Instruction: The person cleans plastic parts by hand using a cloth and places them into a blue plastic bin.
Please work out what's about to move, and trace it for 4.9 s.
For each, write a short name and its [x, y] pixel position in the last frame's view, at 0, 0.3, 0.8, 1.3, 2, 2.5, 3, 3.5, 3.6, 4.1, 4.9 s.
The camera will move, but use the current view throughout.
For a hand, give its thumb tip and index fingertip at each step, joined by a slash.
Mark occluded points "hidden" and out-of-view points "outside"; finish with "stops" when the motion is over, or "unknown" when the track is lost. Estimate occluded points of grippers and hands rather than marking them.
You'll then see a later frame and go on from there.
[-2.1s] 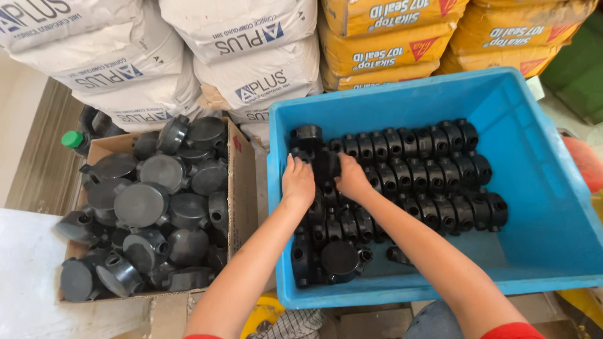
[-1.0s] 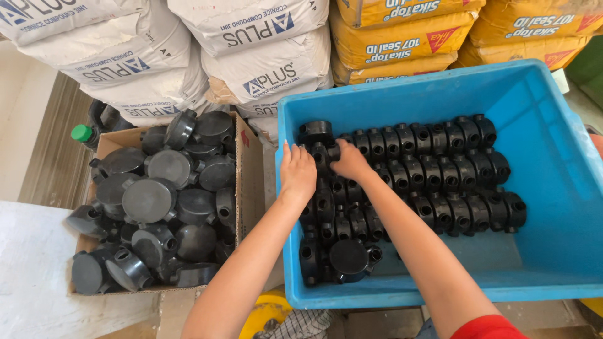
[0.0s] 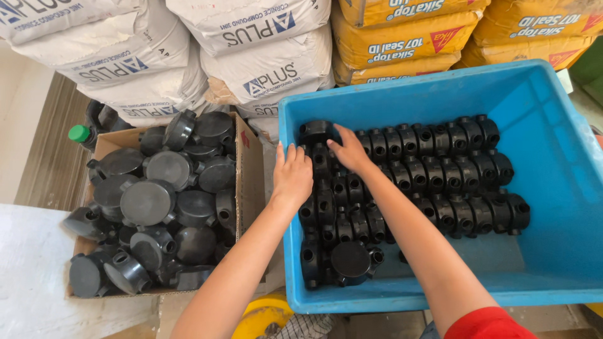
black round plastic junction box: [351, 261] [351, 261] [348, 261] [343, 259] [330, 251] [333, 250] [332, 248] [334, 236] [334, 235] [323, 240] [321, 241]
left hand: [308, 175]/[305, 159] [309, 188]/[306, 172] [321, 251]/[316, 241] [311, 261]/[307, 245] [313, 261]/[309, 247] [315, 263]/[310, 248] [315, 264]/[311, 248] [337, 273]/[321, 229] [338, 279]/[324, 223] [323, 265]/[313, 226] [323, 264]/[312, 227]
right hand: [328, 141]/[334, 125] [331, 138]/[341, 125] [345, 269]/[358, 247] [342, 275]/[365, 237] [320, 268]/[333, 239] [334, 287]/[331, 233] [339, 282]/[340, 236] [320, 270]/[335, 223] [319, 270]/[335, 223] [377, 262]/[373, 250] [380, 269]/[376, 254]

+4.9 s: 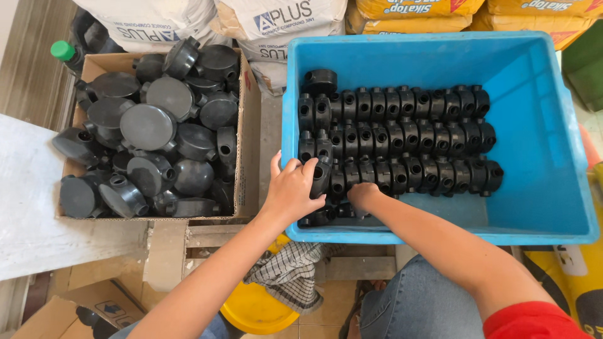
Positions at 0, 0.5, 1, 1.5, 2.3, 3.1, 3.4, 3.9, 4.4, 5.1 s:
black round plastic junction box: [320, 178] [320, 179] [330, 180] [334, 182] [329, 193] [325, 199] [324, 200] [324, 197] [323, 203] [331, 185]
left hand: [321, 196]/[314, 163] [321, 198]/[315, 165] [328, 199]/[320, 164] [337, 197]/[325, 167] [318, 201]/[317, 177] [314, 196]/[311, 177] [315, 195]/[312, 176] [314, 192]/[312, 175] [316, 193]/[312, 177] [326, 207]/[323, 169]
right hand: [364, 215]/[362, 202] [357, 218]/[363, 202] [339, 203]/[344, 156] [330, 212]/[325, 163] [334, 208]/[325, 185] [335, 224]/[333, 189] [337, 217]/[329, 185] [330, 210]/[328, 184] [329, 225]/[325, 189] [331, 184]/[337, 164]

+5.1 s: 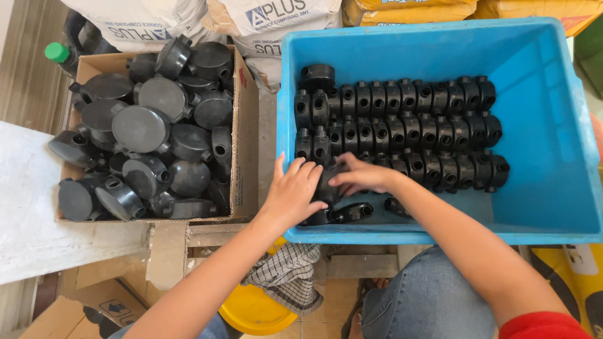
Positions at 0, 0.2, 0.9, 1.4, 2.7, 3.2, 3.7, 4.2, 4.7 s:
black round plastic junction box: [328, 185] [326, 198] [328, 193] [326, 194] [325, 193] [325, 190] [350, 157] [337, 149] [336, 150]
left hand: [322, 207]/[319, 168] [321, 212]/[320, 183] [318, 212]/[314, 199] [317, 212]/[314, 198] [319, 210]/[311, 199] [319, 210]/[312, 200] [320, 190]/[323, 163] [320, 193]/[320, 172] [317, 190]/[319, 168]
right hand: [326, 184]/[334, 162] [318, 188]/[323, 187] [324, 213]/[334, 178] [316, 198]/[331, 180] [321, 221]/[328, 182] [326, 221]/[332, 181] [347, 182]/[356, 143] [337, 174]/[345, 137] [337, 181]/[347, 131]

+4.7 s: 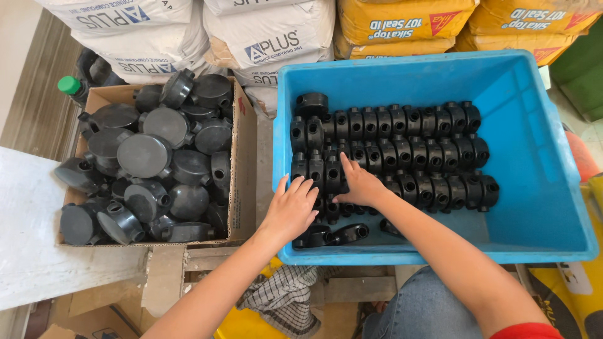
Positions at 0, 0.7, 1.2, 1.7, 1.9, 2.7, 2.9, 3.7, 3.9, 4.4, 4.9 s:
black round plastic junction box: [143, 156] [143, 156] [136, 150] [174, 246] [221, 289] [228, 284] [230, 285] [233, 281] [225, 282] [228, 282] [226, 275]
grey checked cloth: [282, 296] [282, 296] [282, 296] [282, 296] [282, 296] [272, 285] [268, 284] [277, 281] [267, 278] [274, 274] [281, 277]
left hand: [315, 212]/[316, 191] [234, 197]/[223, 169] [160, 171]/[120, 142] [200, 271]/[151, 222] [232, 308]/[210, 262] [245, 308]/[217, 261] [245, 307]/[222, 262] [242, 305]/[224, 256] [233, 302]/[220, 256] [240, 306]/[223, 247] [239, 295]/[218, 251]
right hand: [334, 203]/[343, 155] [256, 190]/[256, 139] [163, 171]/[132, 131] [202, 264]/[164, 230] [238, 310]/[213, 268] [233, 315]/[231, 287] [235, 288]/[235, 254] [239, 289]/[240, 246] outside/[226, 297] [227, 311]/[226, 264] [232, 293]/[229, 253]

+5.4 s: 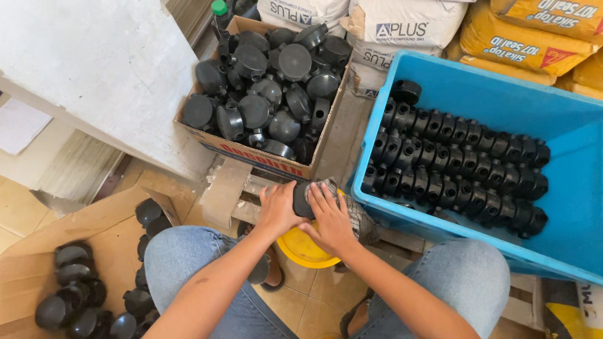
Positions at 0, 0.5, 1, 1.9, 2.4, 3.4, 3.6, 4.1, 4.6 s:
grey checked cloth: [351, 213] [348, 211] [349, 209] [347, 218] [337, 187] [332, 189] [335, 204] [332, 228] [326, 218]
right hand: [296, 228]/[307, 193] [296, 224]/[301, 192] [296, 220]/[299, 190] stops

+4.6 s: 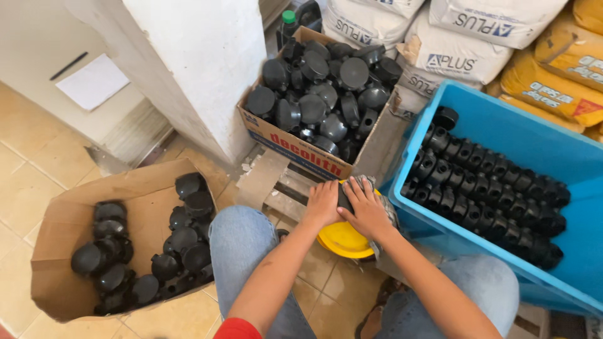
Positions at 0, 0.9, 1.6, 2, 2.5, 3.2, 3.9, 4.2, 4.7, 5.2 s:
grey checked cloth: [380, 204] [377, 204] [377, 205] [381, 203] [380, 204] [383, 207] [386, 210] [384, 211] [378, 227] [379, 228]
left hand: [343, 215]/[337, 182] [339, 213]/[335, 179] [338, 202]/[338, 172] [340, 207]/[336, 175] [337, 206]/[334, 176] [337, 207]/[334, 179] [340, 209]/[341, 174] [335, 208]/[343, 176] [337, 212]/[349, 182] [356, 202]/[352, 181]
right hand: [338, 210]/[344, 185] [333, 214]/[339, 190] [329, 219]/[335, 193] [336, 205]/[342, 180] [335, 207]/[340, 183] [334, 212]/[338, 187] [341, 201]/[347, 177] [345, 195]/[348, 177] [355, 189]/[351, 179] [354, 193]/[350, 180]

